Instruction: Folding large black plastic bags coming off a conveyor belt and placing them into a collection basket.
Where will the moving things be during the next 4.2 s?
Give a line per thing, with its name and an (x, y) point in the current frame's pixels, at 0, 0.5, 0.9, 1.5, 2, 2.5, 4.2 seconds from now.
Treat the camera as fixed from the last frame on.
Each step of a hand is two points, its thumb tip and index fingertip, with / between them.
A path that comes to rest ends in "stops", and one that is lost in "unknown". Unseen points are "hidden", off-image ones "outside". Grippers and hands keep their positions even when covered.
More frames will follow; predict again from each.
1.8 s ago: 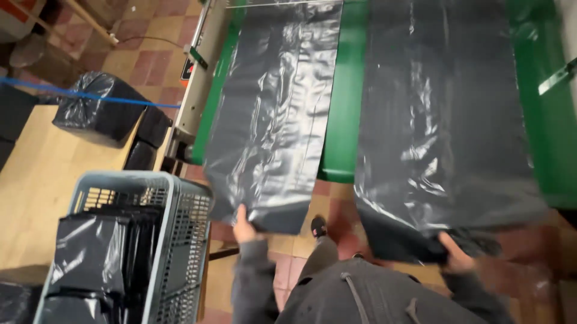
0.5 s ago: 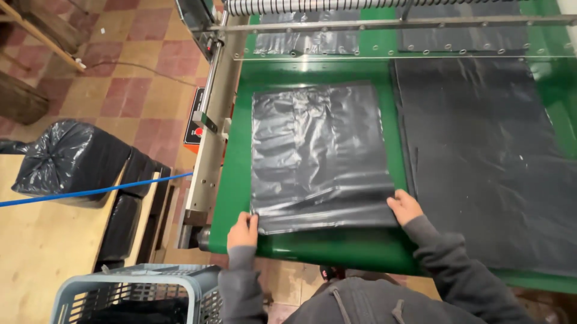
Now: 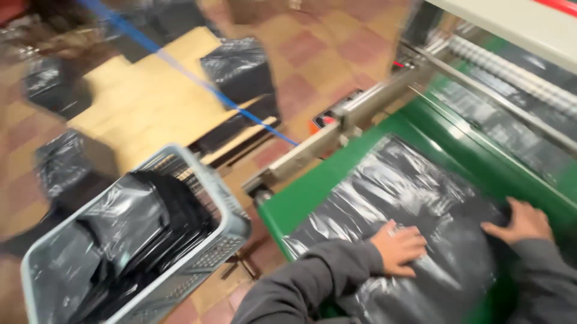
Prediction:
black plastic bag: (401, 229) (380, 223) (366, 252) (349, 253) (351, 238) (370, 266) (370, 266)
left hand: (408, 271)/(419, 246) (331, 138)/(355, 163) (312, 212)/(311, 187) (316, 280)/(326, 276) (312, 201)/(315, 198) outside/(395, 316) (537, 277)/(550, 299)
right hand: (480, 223)/(504, 197) (443, 251)/(443, 236) (386, 322)/(382, 308) (322, 297)/(324, 288) (371, 280)/(369, 272) outside outside

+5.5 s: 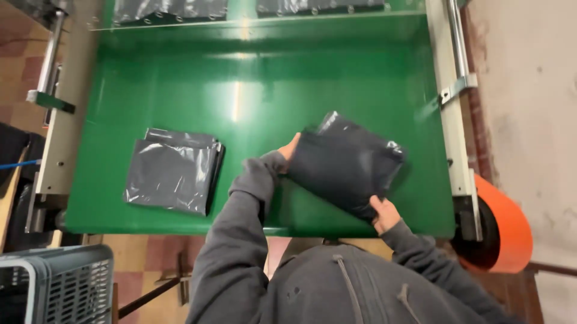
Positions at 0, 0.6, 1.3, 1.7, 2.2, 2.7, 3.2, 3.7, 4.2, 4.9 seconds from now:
black plastic bag: (347, 167) (363, 170) (187, 164) (195, 172) outside outside outside outside outside hidden
left hand: (298, 134)/(314, 160) (317, 169)/(309, 161) (164, 150)/(152, 151) (180, 147)/(177, 143) outside outside outside outside (189, 300)/(187, 283) (156, 253)/(171, 249)
right hand: (370, 197)/(367, 196) (395, 189)/(402, 177) (239, 168)/(247, 158) (244, 152)/(249, 123) (21, 297)/(22, 276) outside outside (56, 305)/(35, 323) (271, 285)/(254, 281) (286, 261)/(286, 257)

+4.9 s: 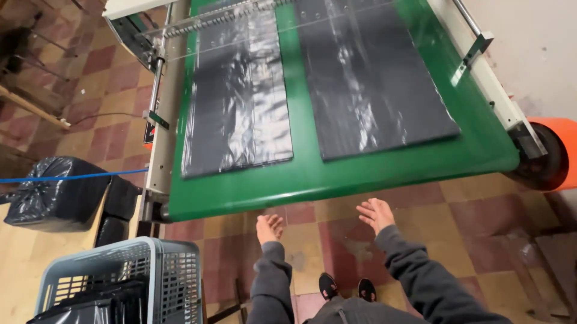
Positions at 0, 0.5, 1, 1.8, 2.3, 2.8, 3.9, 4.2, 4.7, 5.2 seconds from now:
black plastic bag: (239, 95) (221, 99) (225, 39) (226, 67) (224, 76) (229, 81) (246, 123) (253, 141) (264, 129) (267, 136)
black plastic bag: (374, 76) (382, 119) (364, 98) (422, 125) (422, 125) (422, 125) (422, 125) (422, 125) (386, 102) (382, 107)
left hand: (257, 214)/(266, 214) (235, 222)/(246, 221) (213, 90)/(221, 104) (209, 163)/(207, 172) (253, 117)/(243, 106) (212, 108)/(226, 108) (238, 181)/(237, 182) (227, 162)/(242, 155) (264, 127)/(253, 119) (341, 101)/(333, 104)
right hand: (376, 196)/(372, 198) (423, 216)/(426, 203) (408, 46)/(383, 61) (307, 137)/(313, 139) (278, 82)/(275, 65) (263, 67)/(263, 62) (254, 182)/(242, 161) (288, 168)/(288, 169) (449, 112)/(459, 104) (430, 69)/(433, 57)

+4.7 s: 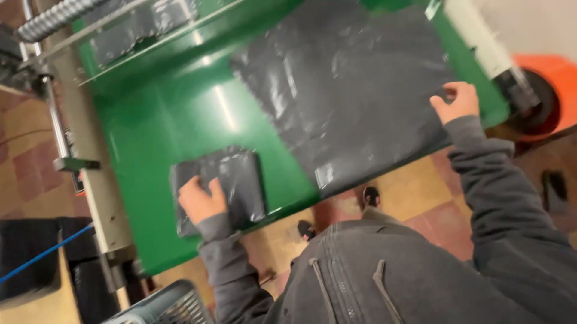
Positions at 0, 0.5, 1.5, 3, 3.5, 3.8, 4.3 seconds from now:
black plastic bag: (352, 95) (346, 94) (320, 82) (383, 93) (413, 86) (265, 148) (257, 170)
left hand: (218, 182)/(200, 177) (298, 103)/(290, 110) (344, 72)/(332, 58) (341, 101)/(332, 116) (390, 104)/(380, 99) (231, 174)/(214, 178) (218, 179)/(210, 180)
right hand: (428, 98)/(438, 87) (390, 27)/(390, 7) (319, 19)/(310, 13) (427, 86)/(411, 100) (444, 86)/(437, 73) (316, 140)/(323, 131) (284, 151)/(282, 125)

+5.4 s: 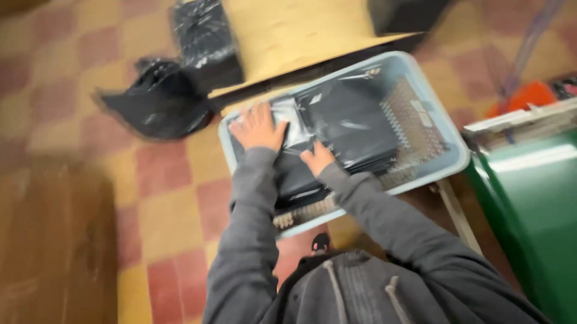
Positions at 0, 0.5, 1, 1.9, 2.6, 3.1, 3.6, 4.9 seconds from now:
right hand: (301, 156)/(309, 151) (378, 222)/(376, 229) outside outside outside outside outside outside

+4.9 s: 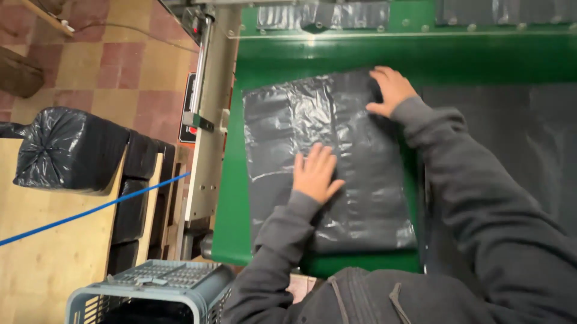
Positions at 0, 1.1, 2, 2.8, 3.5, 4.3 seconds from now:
black plastic bag: (325, 162) (341, 198) (344, 213) (361, 205) stops
black plastic bag: (509, 153) (509, 153) (509, 153) (563, 175) (559, 174) outside
left hand: (343, 177)/(330, 157) (292, 259)/(286, 241) (302, 228)/(296, 226) (464, 142)/(453, 146) (493, 151)/(504, 159) (507, 289)/(505, 262)
right hand: (369, 110)/(374, 73) (395, 241)/(386, 228) (421, 262)/(415, 249) outside outside outside

